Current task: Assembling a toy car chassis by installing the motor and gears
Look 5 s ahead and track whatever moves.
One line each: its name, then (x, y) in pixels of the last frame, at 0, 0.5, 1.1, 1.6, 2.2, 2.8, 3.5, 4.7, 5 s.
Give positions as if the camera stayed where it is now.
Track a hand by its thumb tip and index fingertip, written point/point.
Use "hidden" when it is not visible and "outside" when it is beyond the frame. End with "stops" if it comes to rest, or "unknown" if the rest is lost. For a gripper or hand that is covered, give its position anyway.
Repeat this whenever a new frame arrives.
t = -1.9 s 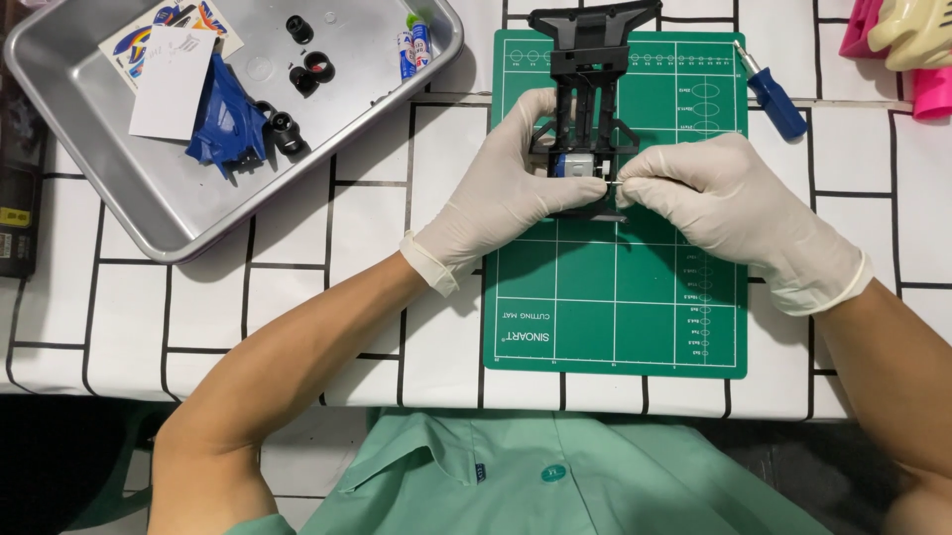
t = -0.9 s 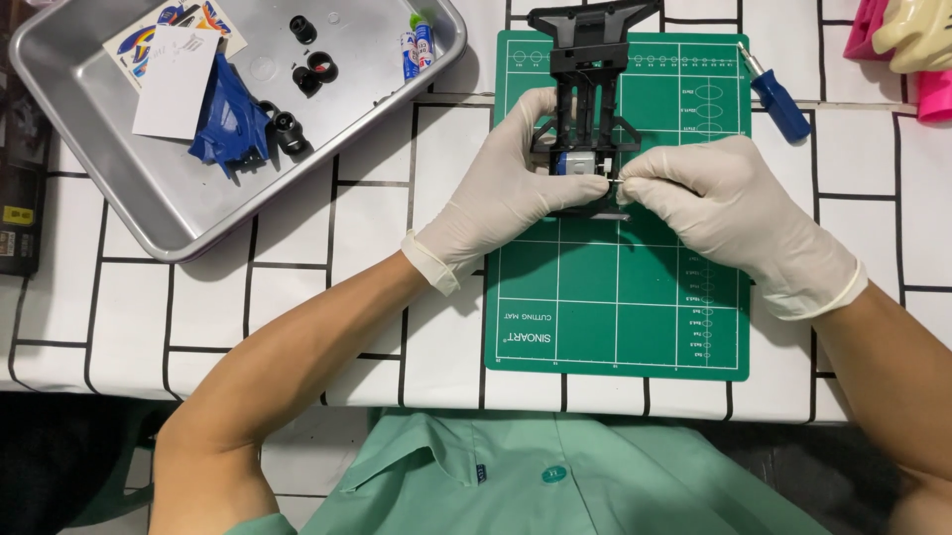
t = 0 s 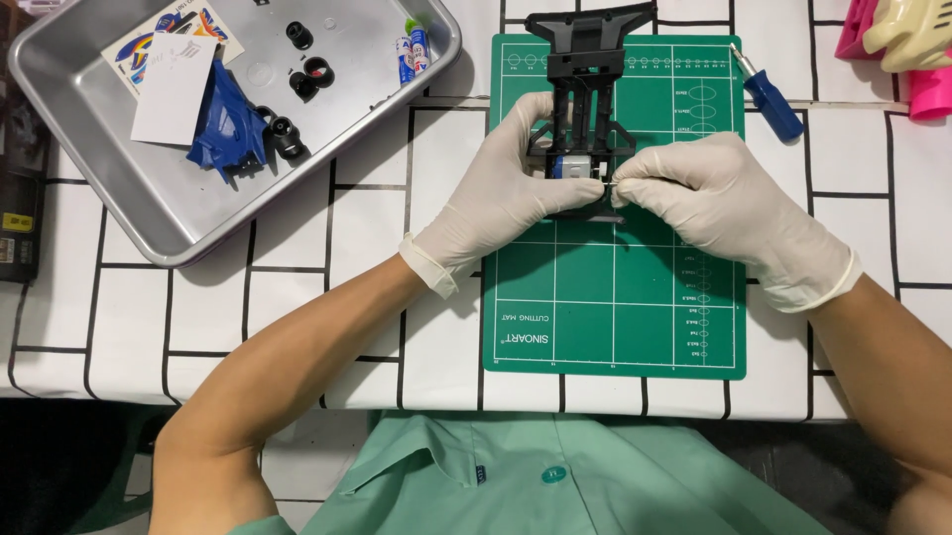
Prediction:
metal axle with black wheel: (610, 184) (615, 174) (621, 173) (623, 177) (620, 177) (618, 179) (614, 179) (648, 171) (648, 167)
right hand: (620, 189)/(618, 200) (624, 186)/(617, 180) (636, 169)/(634, 178) (636, 179)/(636, 190) (632, 176)/(631, 188) (629, 182)/(626, 192) (625, 179)/(620, 188) (636, 192)/(628, 171) (636, 187)/(632, 171)

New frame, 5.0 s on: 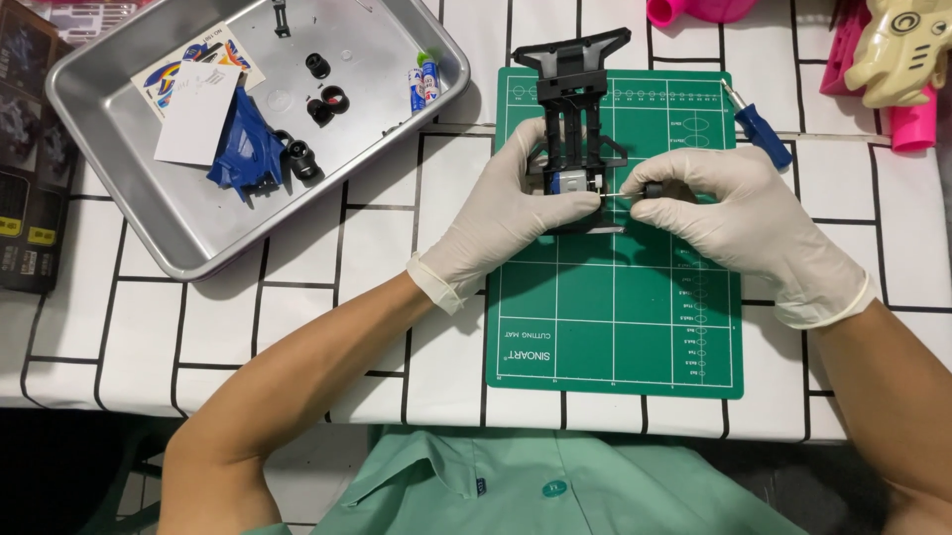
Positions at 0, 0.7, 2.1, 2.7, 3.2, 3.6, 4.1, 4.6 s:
right hand: (634, 210)/(630, 195) (634, 211)/(627, 193) (629, 220)/(624, 199) (626, 221)/(622, 199) (627, 220)/(619, 198) (626, 232)/(621, 189) (629, 223)/(623, 190) (630, 222)/(622, 180)

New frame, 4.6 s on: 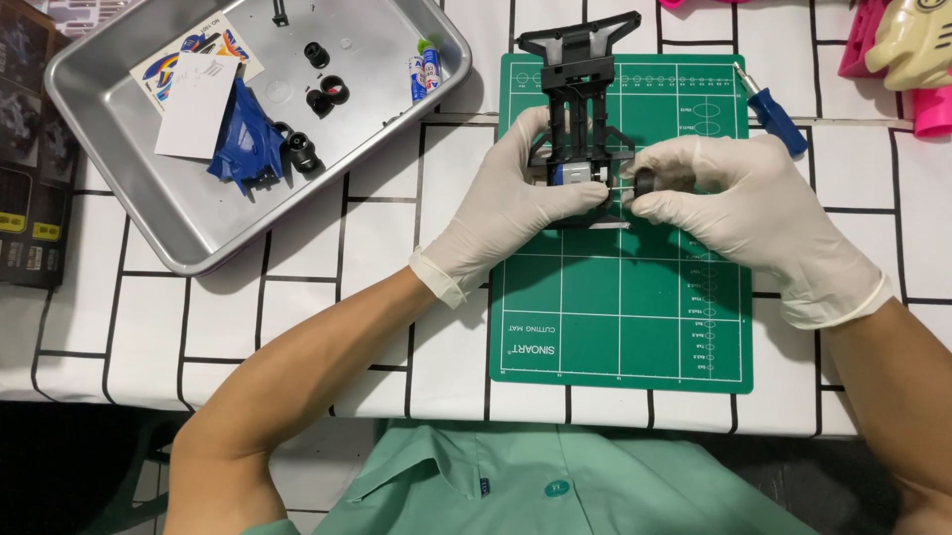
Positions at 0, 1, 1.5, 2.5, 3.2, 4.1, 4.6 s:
right hand: (637, 212)/(629, 169) (631, 205)/(624, 171) (629, 203)/(626, 169) (624, 208)/(620, 171) (619, 206)/(628, 167) (626, 200)/(625, 156) (623, 195)/(629, 155)

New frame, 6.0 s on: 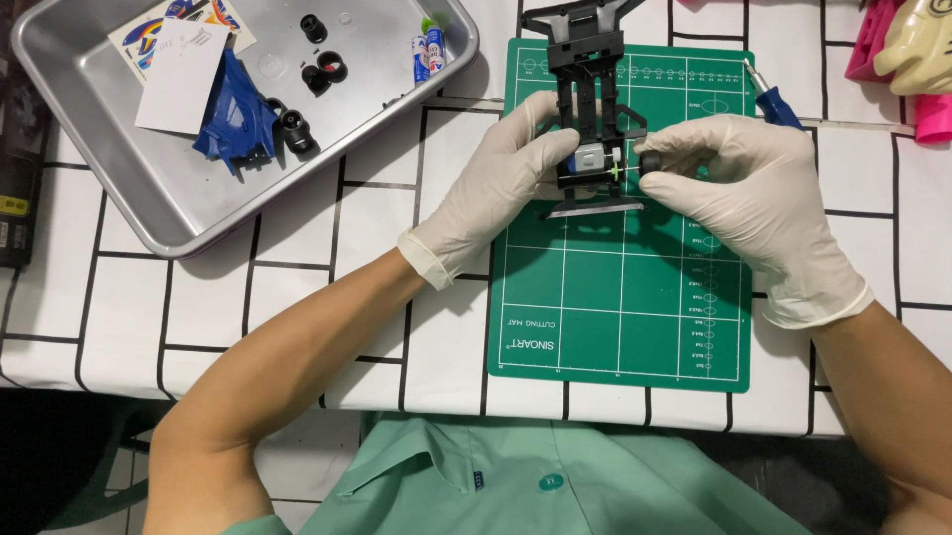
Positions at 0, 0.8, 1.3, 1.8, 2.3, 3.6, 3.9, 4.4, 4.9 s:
black toy car chassis with motor: (588, 104) (584, 107) (585, 108) (588, 108) (592, 106) (656, 106) (669, 97) stops
metal axle with black wheel: (647, 163) (636, 175) (631, 177) (628, 179) (634, 172) hidden hidden hidden hidden
small black wheel: (314, 79) (314, 79) (314, 79) (314, 79) (314, 79) (314, 79) (315, 77) (315, 75) (384, 96)
left hand: (572, 134)/(597, 111) (610, 179)/(591, 120) (610, 181)/(590, 122) (613, 184)/(592, 122) (599, 157)/(601, 120) (603, 143)/(600, 88) (381, 27)/(363, 33) (314, 82)/(313, 67) (307, 46)/(270, 46)
right hand: (642, 179)/(649, 143) (630, 192)/(635, 155) (626, 198)/(633, 154) (625, 198)/(632, 158) (629, 196)/(633, 156) (626, 170)/(643, 109) (634, 161)/(657, 92) stops

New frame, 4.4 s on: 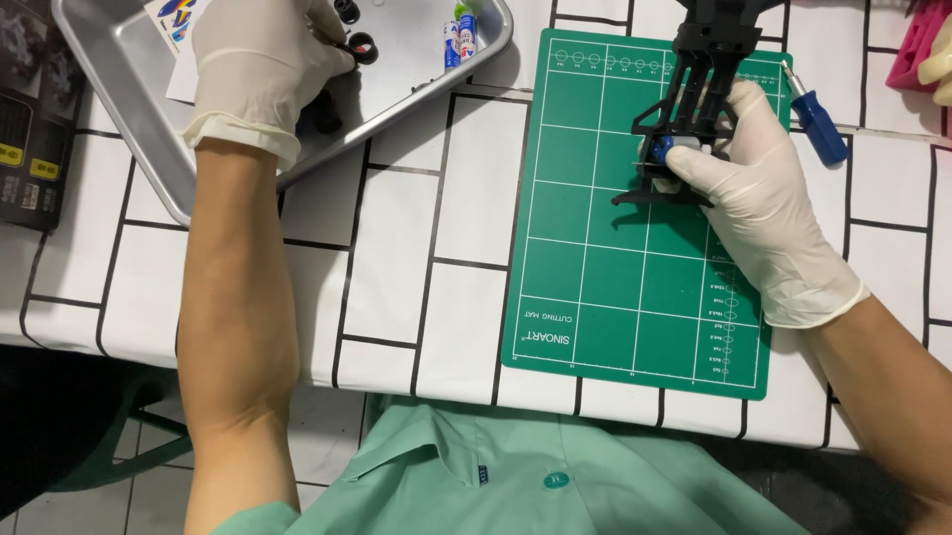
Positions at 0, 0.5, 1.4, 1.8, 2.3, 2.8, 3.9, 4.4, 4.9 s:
small black wheel: (344, 56) (409, 79) (611, 148) (618, 161) stops
left hand: (341, 64)/(340, 49) (337, 27)/(302, 25) (611, 171)/(620, 135) (618, 184)/(621, 148) (618, 186)/(620, 151) (619, 183)/(620, 149) (624, 187)/(630, 148) (625, 178)/(622, 150) (624, 189)/(624, 151)

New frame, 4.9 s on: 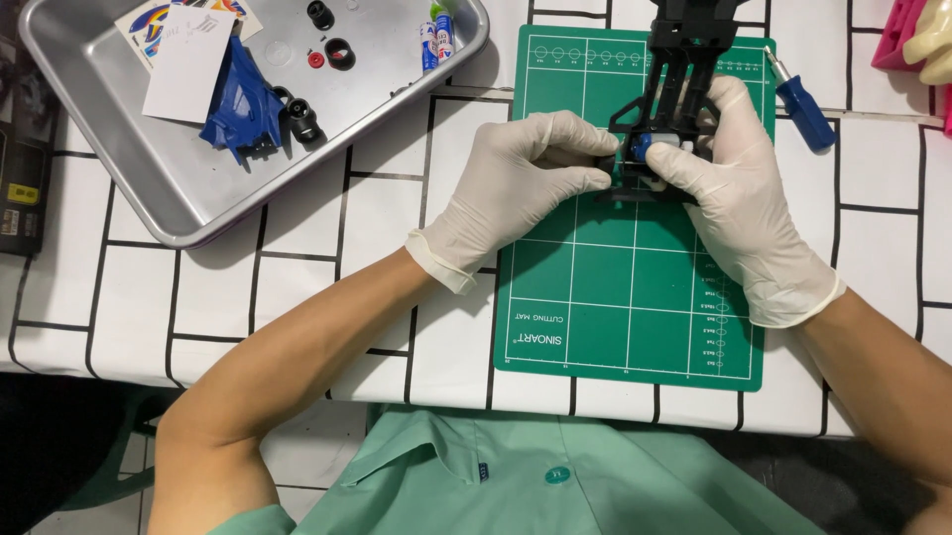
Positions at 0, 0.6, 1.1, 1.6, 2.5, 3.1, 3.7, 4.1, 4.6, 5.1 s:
left hand: (611, 186)/(609, 148) (613, 183)/(607, 149) (612, 173)/(608, 149) (611, 174)/(608, 149) (610, 171)/(608, 141) (613, 158)/(607, 142) (608, 160)/(604, 136) stops

